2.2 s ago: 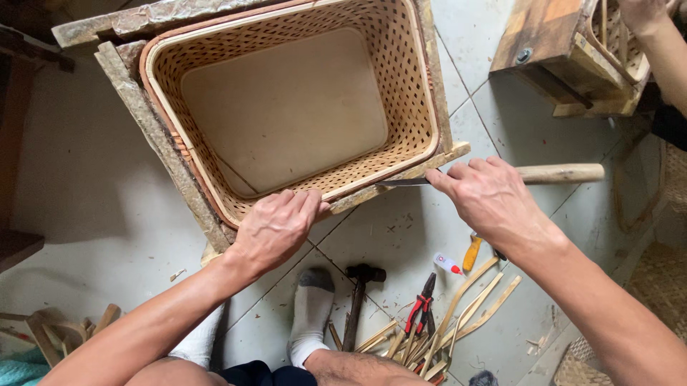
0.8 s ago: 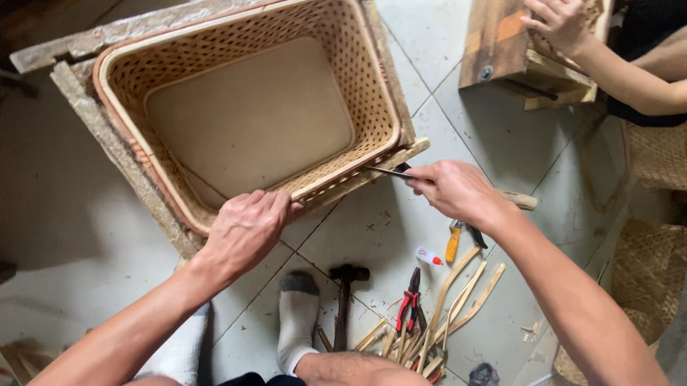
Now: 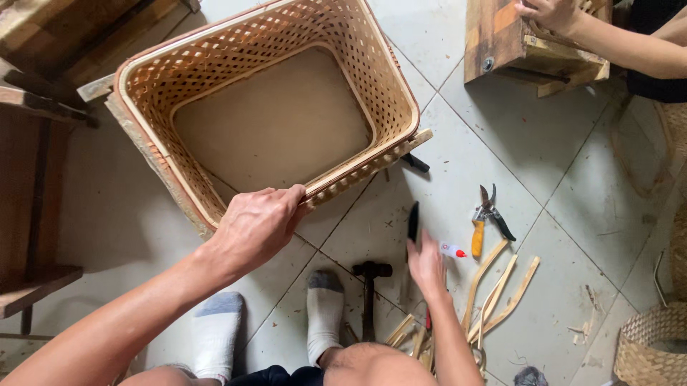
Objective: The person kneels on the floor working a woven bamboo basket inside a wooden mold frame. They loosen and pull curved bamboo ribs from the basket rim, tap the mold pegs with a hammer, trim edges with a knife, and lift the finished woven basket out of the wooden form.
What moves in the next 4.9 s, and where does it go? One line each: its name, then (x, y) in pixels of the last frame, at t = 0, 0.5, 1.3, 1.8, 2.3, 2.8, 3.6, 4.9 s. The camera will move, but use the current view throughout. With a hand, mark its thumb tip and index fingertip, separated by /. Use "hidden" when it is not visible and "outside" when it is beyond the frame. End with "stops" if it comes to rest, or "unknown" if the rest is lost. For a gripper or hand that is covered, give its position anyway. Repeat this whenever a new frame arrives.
woven bamboo basket: (266, 109) (275, 112) (266, 92) (290, 98) (453, 215) (469, 315) (384, 194) (376, 219)
knife with wooden handle: (410, 249) (408, 267) stops
small glue bottle with red cap: (452, 251) (452, 251) (452, 251) (452, 251) hidden hidden (465, 251) (377, 128)
left hand: (308, 207)/(292, 205) (273, 187)/(262, 176) outside (92, 153)/(94, 144) (327, 252)/(246, 157) (392, 256)/(423, 232) (245, 158)/(246, 146) (301, 154)/(268, 96)
right hand: (410, 236)/(421, 225) (352, 150)/(349, 175) (443, 159)/(384, 154) (409, 158)/(424, 182) (601, 210)/(626, 184) (555, 289)/(595, 278) (457, 243)/(458, 237) (398, 126)/(393, 102)

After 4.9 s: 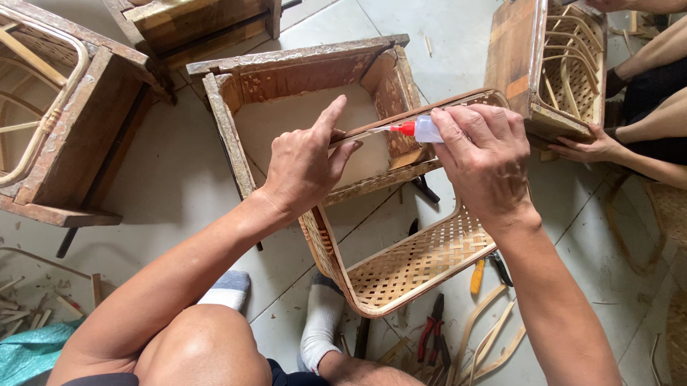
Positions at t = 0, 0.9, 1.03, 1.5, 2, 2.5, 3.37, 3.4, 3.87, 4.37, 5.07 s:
woven bamboo basket: (403, 209) (415, 211) (415, 213) (417, 209) (395, 196) (411, 141) (559, 328) (563, 343) (569, 370) (542, 331) (542, 331)
small glue bottle with red cap: (421, 129) (451, 120) (456, 119) (546, 177) (430, 323) (407, 325) stops
worn wooden mold frame: (317, 129) (317, 129) (317, 129) (317, 129) (317, 129) (317, 129) (317, 129) (317, 129) (317, 129) (317, 129) (330, 155)
left hand: (353, 146)/(341, 97) (355, 148)/(356, 132) (355, 148)/(356, 133) (340, 148)/(341, 131) (318, 147)/(301, 149) (305, 112)/(294, 115) (346, 274)/(358, 240) (331, 271)/(342, 237) (268, 207)/(260, 171) unknown
right hand: (434, 136)/(436, 113) (464, 124)/(470, 109) (473, 123)/(477, 108) (527, 195)/(548, 180) (418, 316)/(427, 317) (396, 324)/(415, 317) (485, 379)/(481, 371) (497, 384)/(491, 380) outside/(563, 381) (402, 281)/(413, 258) (377, 184)/(376, 181)

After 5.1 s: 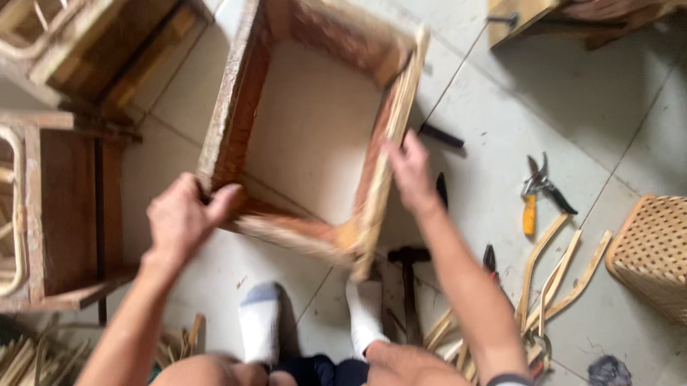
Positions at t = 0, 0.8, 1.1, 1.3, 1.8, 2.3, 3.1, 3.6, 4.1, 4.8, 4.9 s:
worn wooden mold frame: (313, 123) (316, 140) (321, 137) (328, 144) (335, 143) (331, 143) (323, 145) (317, 131) (319, 140) (306, 151) (306, 148)
left hand: (231, 190)/(197, 196) (263, 257)/(246, 234) (266, 252)/(238, 222) (268, 254)/(237, 220) (283, 258)/(272, 233) (276, 256)/(238, 217) (183, 195)/(209, 174) (259, 106)/(206, 65) (252, 42)/(251, 28) (269, 24)/(288, 22) (261, 35)/(279, 30)
right hand: (382, 139)/(381, 134) (389, 241)/(405, 232) (387, 238)/(402, 230) (390, 241)/(406, 236) (389, 244)/(399, 233) (389, 240)/(403, 234) (438, 232)/(438, 198) (395, 142)/(400, 125) (379, 128)/(390, 102) (375, 97)/(398, 66) (375, 97)/(396, 65)

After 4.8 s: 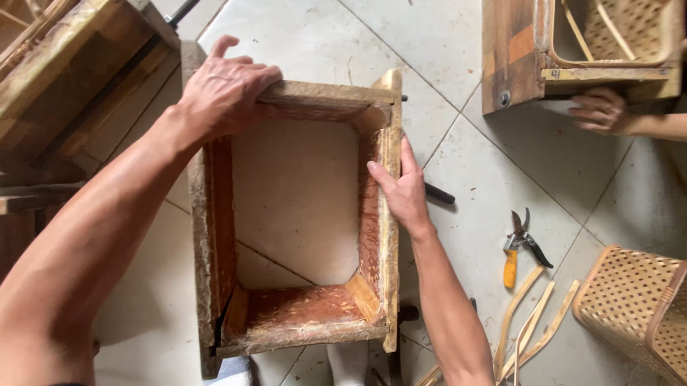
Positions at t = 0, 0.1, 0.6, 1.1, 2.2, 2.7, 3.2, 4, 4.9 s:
left hand: (258, 77)/(279, 76) (248, 86)/(268, 82) (226, 105)/(181, 55) (227, 102)/(204, 92) (223, 52)/(211, 74) (224, 49)/(215, 70) (225, 45)/(212, 63) (225, 47)/(213, 63) (222, 50)/(202, 65)
right hand: (371, 164)/(395, 130) (371, 164)/(393, 130) (369, 143)/(392, 129) (398, 120)/(380, 131) (389, 107)/(369, 107) (385, 96)/(366, 83) (385, 94)/(366, 85) (383, 98)/(364, 89) (387, 109)/(366, 96)

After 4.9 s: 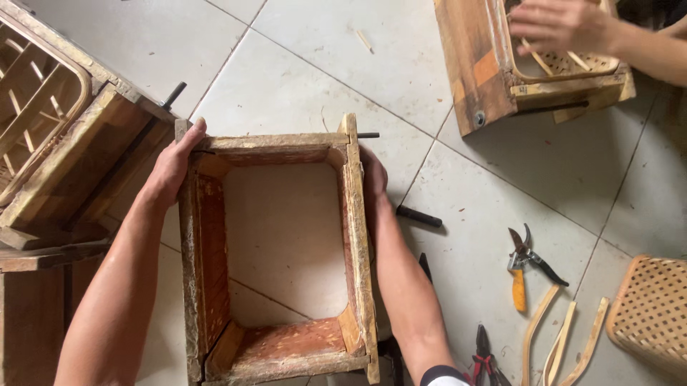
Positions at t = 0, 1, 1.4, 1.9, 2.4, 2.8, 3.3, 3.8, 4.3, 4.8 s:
worn wooden mold frame: (277, 257) (274, 258) (268, 255) (270, 251) (280, 244) (296, 221) (294, 228) (286, 230) stops
left hand: (203, 119)/(199, 132) (206, 116)/(206, 132) (205, 116)/(205, 135) (209, 121)/(205, 134) (231, 385)/(213, 347) (247, 357)/(226, 324) (256, 354)/(231, 322) (253, 352)/(236, 329) stops
right hand: (362, 145)/(344, 135) (354, 137)/(345, 131) (365, 147)/(363, 136) (385, 204)/(380, 184) (367, 364)/(383, 338) (372, 339)/(384, 321) (393, 322)/(384, 316) (380, 327)/(381, 320) (387, 326)/(380, 323) (379, 335)/(382, 331)

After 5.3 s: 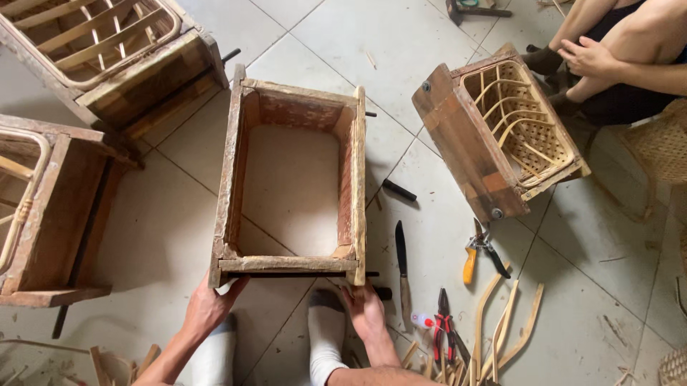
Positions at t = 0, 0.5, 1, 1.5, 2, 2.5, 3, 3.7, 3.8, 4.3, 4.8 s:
worn wooden mold frame: (292, 180) (291, 178) (292, 180) (294, 180) (286, 194) (288, 186) (280, 199) (268, 195) (268, 193) (284, 185) (292, 184)
black metal tube nut: (399, 191) (399, 191) (399, 191) (399, 191) (399, 191) (399, 191) (393, 186) (392, 283) (378, 286) (369, 284) (377, 283)
left hand: (245, 279)/(234, 264) (245, 278)/(235, 263) (245, 277)/(232, 260) (238, 277)/(229, 266) (230, 283)/(222, 279) (230, 289)/(221, 285) (225, 297)/(216, 288) (224, 294)/(220, 286) (223, 293)/(218, 285) (227, 291)/(219, 284) (228, 286)/(223, 279)
right hand: (366, 281)/(359, 275) (364, 281)/(360, 280) (363, 279)/(358, 280) (363, 289)/(358, 283) (358, 283)/(355, 278) (375, 270)/(379, 280) (393, 192)/(394, 185) (395, 291)/(390, 281) (383, 292)/(379, 282) (366, 291)/(365, 278) (367, 288)/(368, 282)

